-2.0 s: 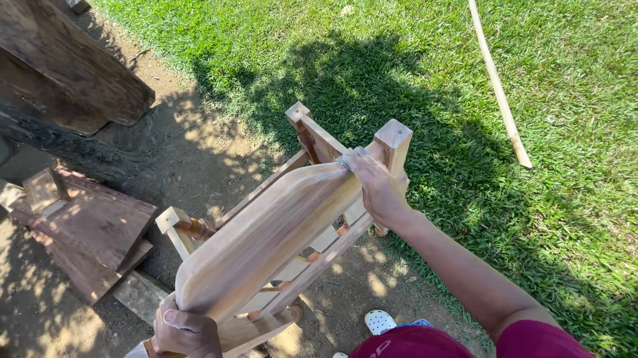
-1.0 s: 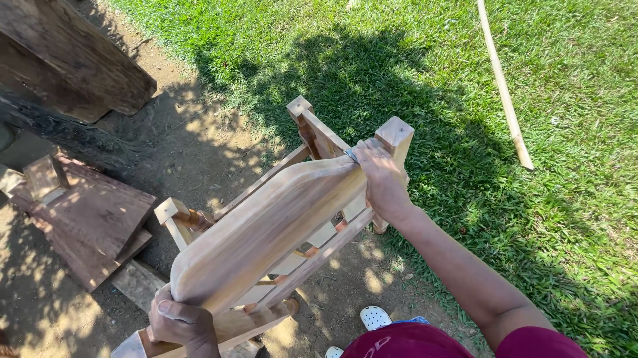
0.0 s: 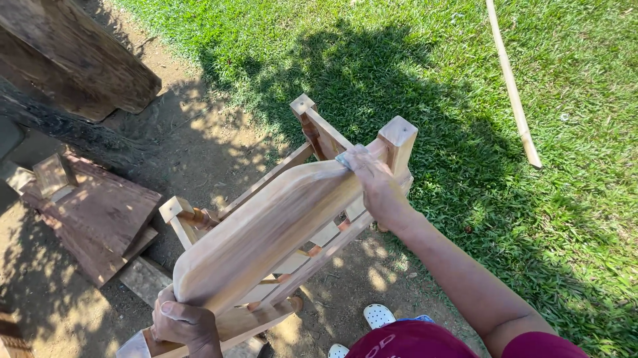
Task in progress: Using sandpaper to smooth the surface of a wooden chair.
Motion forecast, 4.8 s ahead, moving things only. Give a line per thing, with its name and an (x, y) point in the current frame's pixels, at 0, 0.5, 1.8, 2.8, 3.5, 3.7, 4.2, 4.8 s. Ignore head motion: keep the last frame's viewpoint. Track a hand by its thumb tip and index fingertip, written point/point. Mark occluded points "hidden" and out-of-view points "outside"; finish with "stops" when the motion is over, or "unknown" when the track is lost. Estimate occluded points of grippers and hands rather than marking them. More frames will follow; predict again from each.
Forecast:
folded gray sandpaper: (345, 160) (348, 162) (342, 165) (320, 169) (241, 221) (274, 191) (214, 242) (197, 285)
left hand: (167, 298)/(185, 286) (170, 297)/(187, 282) (173, 295)/(189, 281) (171, 301)/(189, 287) (180, 298)/(191, 289) (181, 298)/(191, 291) (147, 329)/(148, 323) (157, 314)/(157, 313)
right hand: (364, 177)/(347, 152) (368, 175)/(349, 154) (357, 179)/(341, 157) (339, 188)/(318, 161) (271, 242)/(234, 218) (289, 222)/(261, 195) (234, 269)/(203, 244) (200, 316)/(173, 296)

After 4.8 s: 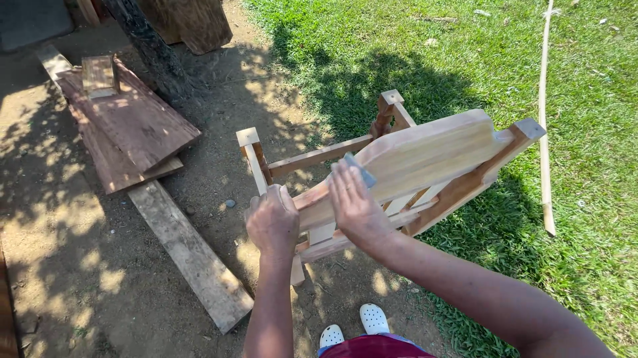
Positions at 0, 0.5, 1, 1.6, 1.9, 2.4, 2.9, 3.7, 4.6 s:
folded gray sandpaper: (358, 171) (380, 157) (343, 178) (326, 194) (358, 174) (392, 152) (472, 114) (486, 126) (483, 125)
left hand: (285, 192)/(277, 194) (283, 192)/(279, 195) (281, 190)/(278, 194) (278, 194)/(273, 180) (276, 194)/(273, 182) (279, 195)/(274, 183) (278, 192)/(275, 183) (272, 191)/(269, 180) (276, 190)/(274, 184)
right hand: (342, 202)/(333, 173) (364, 191)/(354, 161) (336, 207)/(323, 184) (319, 225)/(306, 201) (346, 206)/(335, 179) (389, 183)/(371, 156) (479, 136)/(469, 110) (488, 143)/(483, 123) (479, 141)/(483, 120)

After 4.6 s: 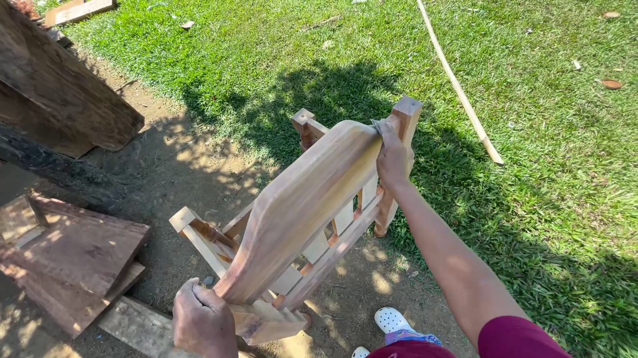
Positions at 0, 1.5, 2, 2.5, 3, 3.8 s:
folded gray sandpaper: (378, 127) (364, 151) (386, 195) (281, 295) outside (402, 317)
left hand: (198, 287)/(195, 280) (203, 292)/(203, 287) (201, 288)/(198, 282) (254, 348)/(195, 337) outside (400, 317)/(382, 302)
right hand: (382, 143)/(375, 123) (363, 162)/(373, 138) (396, 193)/(389, 183) (292, 289)/(286, 274) (277, 348)/(264, 338) (402, 312)/(389, 305)

